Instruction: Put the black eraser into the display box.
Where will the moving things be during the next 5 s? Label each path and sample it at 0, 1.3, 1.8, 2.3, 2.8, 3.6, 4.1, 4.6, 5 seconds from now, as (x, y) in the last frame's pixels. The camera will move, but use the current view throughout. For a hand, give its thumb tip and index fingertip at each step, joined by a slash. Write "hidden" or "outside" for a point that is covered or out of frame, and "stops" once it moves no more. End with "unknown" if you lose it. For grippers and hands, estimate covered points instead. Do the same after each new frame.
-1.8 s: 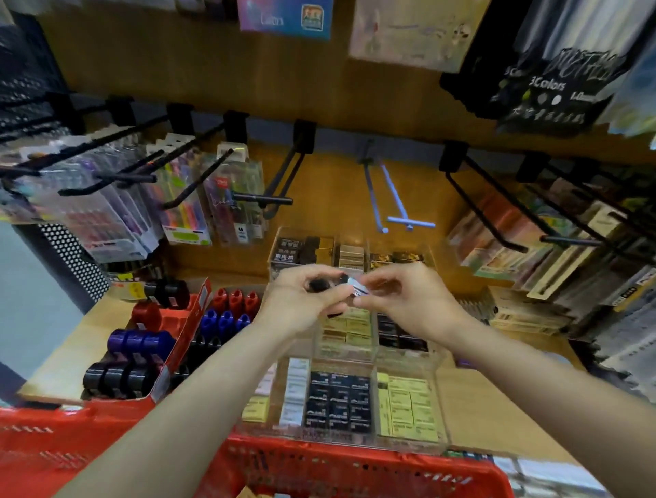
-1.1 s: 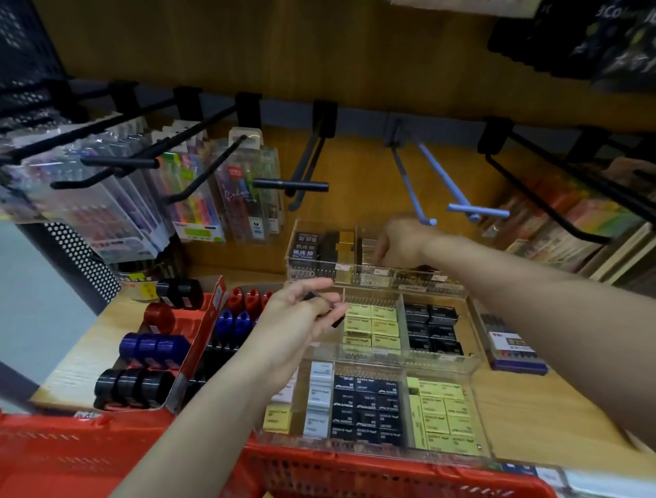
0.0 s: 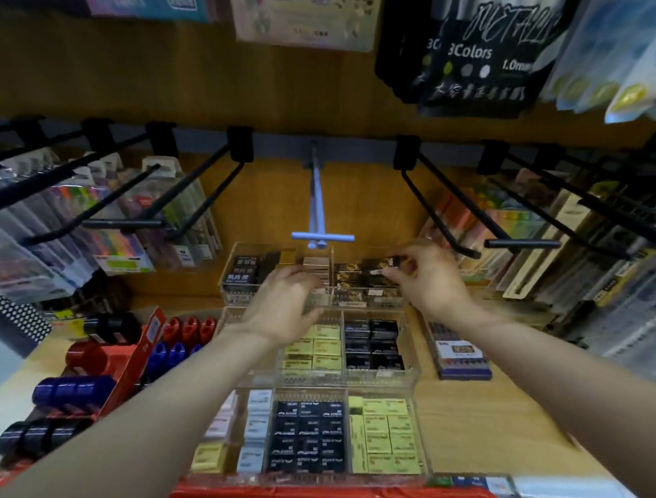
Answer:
left hand: (324, 306)/(321, 279) outside outside outside outside outside outside outside outside
right hand: (383, 266)/(388, 251) outside outside outside outside outside outside outside outside

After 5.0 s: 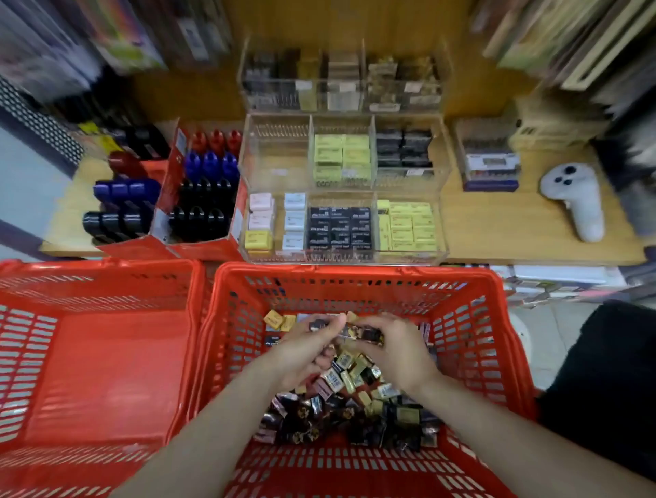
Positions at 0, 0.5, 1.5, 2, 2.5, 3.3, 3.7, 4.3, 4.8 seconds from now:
black eraser with gold print: (370, 335) (374, 283) (398, 147) (398, 59) (381, 72) hidden hidden hidden hidden
black eraser with gold print: (321, 325) (259, 285) (336, 149) (297, 78) (333, 100) (331, 89) (333, 88) (274, 199) (311, 154)
black eraser with gold print: hidden hidden hidden hidden hidden hidden hidden (292, 224) (267, 213)
black and white Premium eraser: hidden hidden hidden hidden hidden hidden hidden (340, 158) (362, 163)
left hand: (348, 318)/(344, 325) (321, 282)/(300, 251) (394, 135)/(370, 135) (323, 75)/(316, 61) (340, 106)/(353, 62) (350, 94)/(352, 62) (348, 38)/(353, 58) (258, 103)/(314, 100) (237, 136)/(282, 137)
right hand: (347, 345)/(350, 323) (408, 290)/(383, 262) (382, 162)/(383, 104) (391, 65)/(411, 52) (378, 70)/(386, 56) (400, 63)/(425, 101) (366, 81)/(369, 68) (350, 166)/(333, 148) (321, 165)/(309, 162)

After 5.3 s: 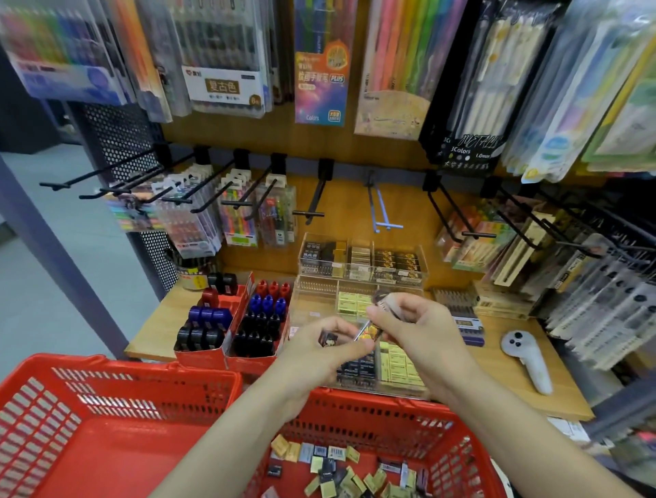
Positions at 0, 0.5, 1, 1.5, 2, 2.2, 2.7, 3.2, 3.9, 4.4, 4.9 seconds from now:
black eraser with gold print: (367, 333) (366, 327) (400, 265) (384, 268) hidden hidden hidden hidden hidden hidden hidden
black eraser with gold print: (328, 338) (333, 328) (355, 286) (337, 309) (367, 265) (378, 271) (379, 260) (374, 261) (379, 259) (388, 257) hidden
black and white Premium eraser: (390, 306) (411, 324) (421, 263) (419, 258) (418, 253) (418, 252) (417, 271) (410, 262) (401, 267) (395, 266) (389, 265)
left hand: (371, 337)/(360, 339) (375, 326)/(363, 326) (369, 265)/(371, 268) (352, 285)/(353, 288) (376, 266)/(380, 259) (379, 274)/(385, 264) (379, 242)/(385, 236) (371, 265)/(366, 259) (377, 256)/(368, 253) (359, 286)/(365, 256) (378, 255)/(375, 252)
right hand: (365, 307)/(370, 319) (374, 336)/(379, 315) (399, 264)/(405, 257) (386, 267)/(397, 258) (384, 260)/(391, 260) (411, 250)/(411, 252) (389, 261)/(387, 263) (383, 259)/(380, 254) (376, 266)/(380, 253) (387, 247)/(399, 246) (373, 270)/(371, 250)

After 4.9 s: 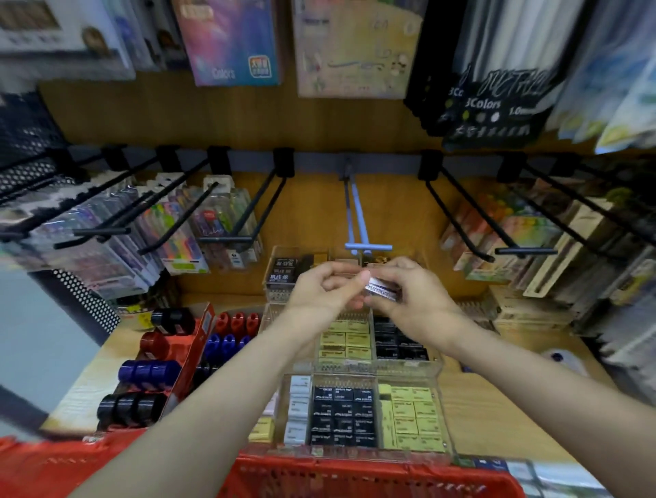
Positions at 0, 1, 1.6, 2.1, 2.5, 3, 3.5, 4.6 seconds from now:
black and white Premium eraser: (381, 289) (349, 264) hidden hidden hidden hidden hidden hidden
left hand: (365, 277)/(361, 271) (326, 313)/(326, 270) (330, 407)/(341, 401) outside outside outside outside outside
right hand: (361, 297)/(355, 268) (355, 260)/(354, 262) (384, 427)/(373, 420) outside outside outside outside outside

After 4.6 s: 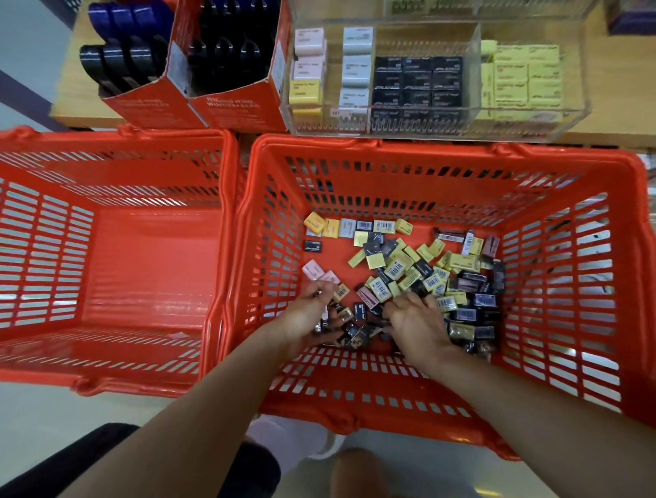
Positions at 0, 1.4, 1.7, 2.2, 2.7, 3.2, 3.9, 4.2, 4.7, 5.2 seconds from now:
black and white Premium eraser: hidden (330, 285) (351, 262) outside outside outside outside outside outside outside
black eraser with gold print: hidden hidden (370, 308) hidden hidden outside outside hidden hidden hidden
black eraser with gold print: hidden (299, 282) (315, 259) (481, 36) outside outside outside outside outside outside
left hand: (332, 287)/(343, 291) (317, 270)/(317, 276) (340, 250)/(339, 259) outside/(613, 23) outside outside outside outside outside outside
right hand: (391, 326)/(384, 307) (368, 333)/(350, 317) (367, 321)/(370, 300) unknown

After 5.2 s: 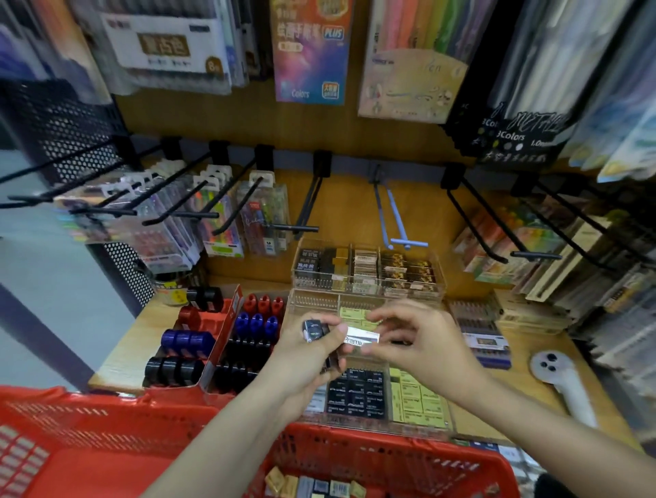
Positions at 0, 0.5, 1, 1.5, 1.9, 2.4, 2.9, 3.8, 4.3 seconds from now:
black and white Premium eraser: (361, 337) (377, 260) (365, 256) hidden hidden hidden hidden hidden hidden
black eraser with gold print: (315, 331) (297, 337) (317, 311) (350, 341) (397, 341) (395, 372) (397, 365) (419, 281) hidden
black eraser with gold print: hidden hidden (319, 334) (343, 362) (348, 394) (372, 382) (376, 378) (408, 284) hidden
black eraser: hidden hidden hidden hidden (353, 357) (350, 367) (343, 368) (375, 269) (364, 271)
left hand: (349, 328)/(345, 322) (314, 309)/(314, 310) (324, 317)/(322, 297) (350, 340)/(352, 327) (364, 367)/(365, 363) (380, 369)/(376, 357) (385, 370)/(380, 368) (405, 266)/(397, 275) (385, 275)/(387, 277)
right hand: (361, 352)/(363, 320) (377, 262)/(384, 258) (361, 259)/(370, 255) (365, 362)/(364, 347) (414, 342)/(406, 328) (391, 362)/(387, 345) (381, 381)/(388, 361) (408, 294)/(408, 263) (425, 270)/(430, 263)

